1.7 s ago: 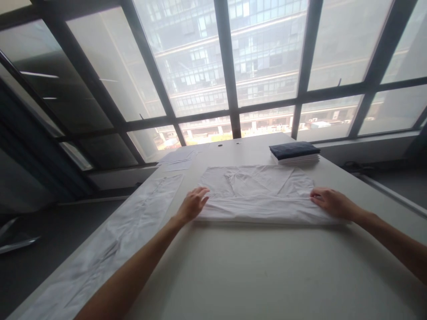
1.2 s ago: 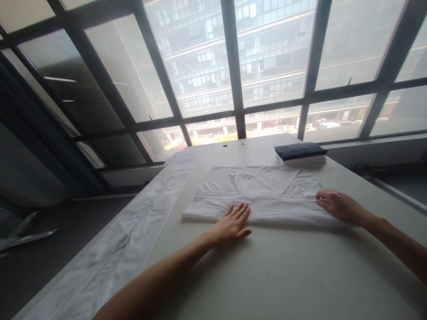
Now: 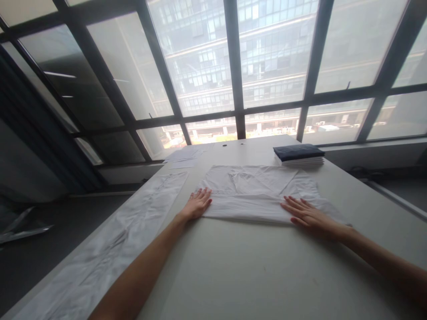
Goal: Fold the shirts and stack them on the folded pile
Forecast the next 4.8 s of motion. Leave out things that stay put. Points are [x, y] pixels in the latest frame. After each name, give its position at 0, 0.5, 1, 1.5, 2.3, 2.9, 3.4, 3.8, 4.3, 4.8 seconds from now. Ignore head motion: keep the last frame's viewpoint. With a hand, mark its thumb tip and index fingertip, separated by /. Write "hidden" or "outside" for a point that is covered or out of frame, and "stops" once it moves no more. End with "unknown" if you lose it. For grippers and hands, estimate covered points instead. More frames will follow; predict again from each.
white shirt: [261, 193] [261, 193] [261, 193] [261, 193] [261, 193] [261, 193] [248, 201] [248, 205] [247, 197] [247, 199]
left hand: [210, 200]/[211, 191] [221, 200]/[220, 189] [234, 213]/[234, 199] [241, 221]/[241, 204] unknown
right hand: [292, 220]/[282, 204] [306, 210]/[298, 194] [299, 224]/[286, 209] [292, 219]/[281, 201] [303, 218]/[292, 199] [298, 201]/[290, 187] [277, 170]/[275, 168] unknown

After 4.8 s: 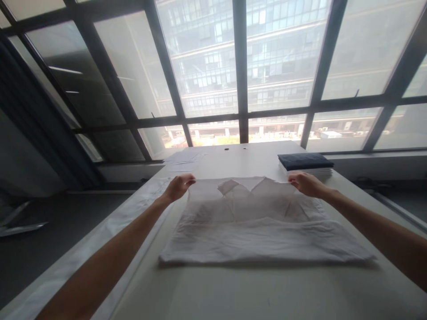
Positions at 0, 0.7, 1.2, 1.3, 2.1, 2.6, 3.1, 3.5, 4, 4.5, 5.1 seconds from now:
white shirt: [252, 220] [251, 229] [253, 228] [252, 227] [252, 227] [252, 227] [252, 227] [258, 228] stops
left hand: [195, 181]/[195, 182] [188, 219]/[194, 222] [188, 221]/[191, 222] [195, 215]/[198, 211] [219, 202]/[220, 193] [231, 203]/[233, 194] [244, 217]/[250, 213] [242, 210]/[245, 214] [245, 214]/[251, 206] [245, 217]/[252, 208] [266, 214]/[271, 207]
right hand: [293, 183]/[290, 185] [302, 204]/[300, 210] [302, 208]/[302, 212] [297, 206]/[299, 210] [260, 199]/[256, 192] [260, 199]/[257, 190] [289, 193]/[284, 192] [314, 204]/[312, 208] [309, 182]/[304, 178] [286, 198]/[288, 189] [276, 199]/[273, 189]

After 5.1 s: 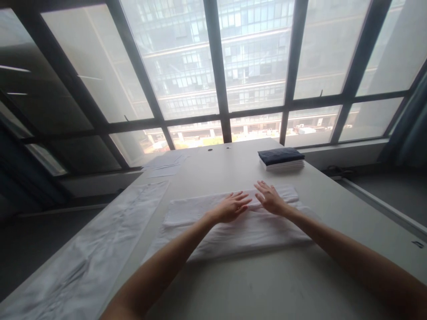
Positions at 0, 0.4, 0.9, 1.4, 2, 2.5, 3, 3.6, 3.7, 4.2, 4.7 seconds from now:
left hand: [248, 209]/[253, 202] [251, 219]/[256, 206] [196, 205]/[198, 197] [198, 204]/[199, 195] [241, 203]/[239, 192] [255, 216]/[254, 203] [252, 213]/[254, 203] [253, 213]/[255, 204] unknown
right hand: [257, 194]/[255, 185] [253, 204]/[250, 194] [253, 208]/[250, 198] [253, 208]/[251, 198] [268, 190]/[266, 180] [280, 180]/[280, 170] [280, 182]/[281, 172] unknown

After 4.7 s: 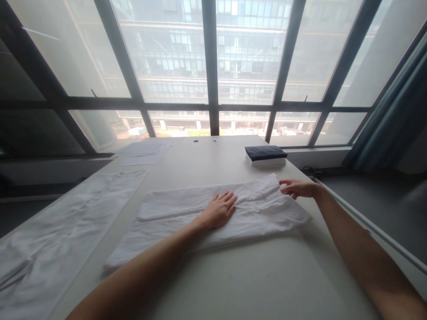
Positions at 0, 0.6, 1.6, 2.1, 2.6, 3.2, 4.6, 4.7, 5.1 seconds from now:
white shirt: [213, 215] [206, 217] [197, 220] stops
right hand: [280, 193]/[276, 189] [265, 181]/[265, 177] [244, 193]/[241, 184] [245, 192]/[243, 185] [245, 206]/[241, 194] [241, 205]/[240, 194] [233, 190]/[231, 185] [233, 190]/[230, 185] [237, 188]/[241, 181]

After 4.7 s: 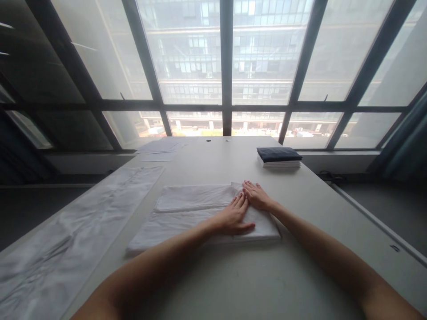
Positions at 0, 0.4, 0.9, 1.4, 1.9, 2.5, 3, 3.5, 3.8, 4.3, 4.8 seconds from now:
right hand: [243, 190]/[240, 185] [247, 188]/[251, 182] [251, 187]/[256, 180] [247, 191]/[247, 187] [250, 193]/[245, 185] [253, 203]/[251, 194] [236, 193]/[231, 186] stops

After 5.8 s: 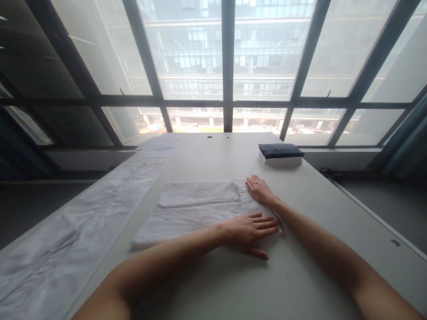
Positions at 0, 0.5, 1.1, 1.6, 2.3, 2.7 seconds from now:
left hand: [269, 261]/[283, 229] [269, 262]/[282, 231] [270, 262]/[283, 231] [269, 261]/[285, 232] [243, 196]/[250, 193] [233, 195]/[234, 184]
right hand: [247, 183]/[247, 179] [238, 189]/[236, 182] [239, 188]/[236, 183] [249, 184]/[247, 177] [239, 192]/[235, 186] [239, 192]/[235, 185]

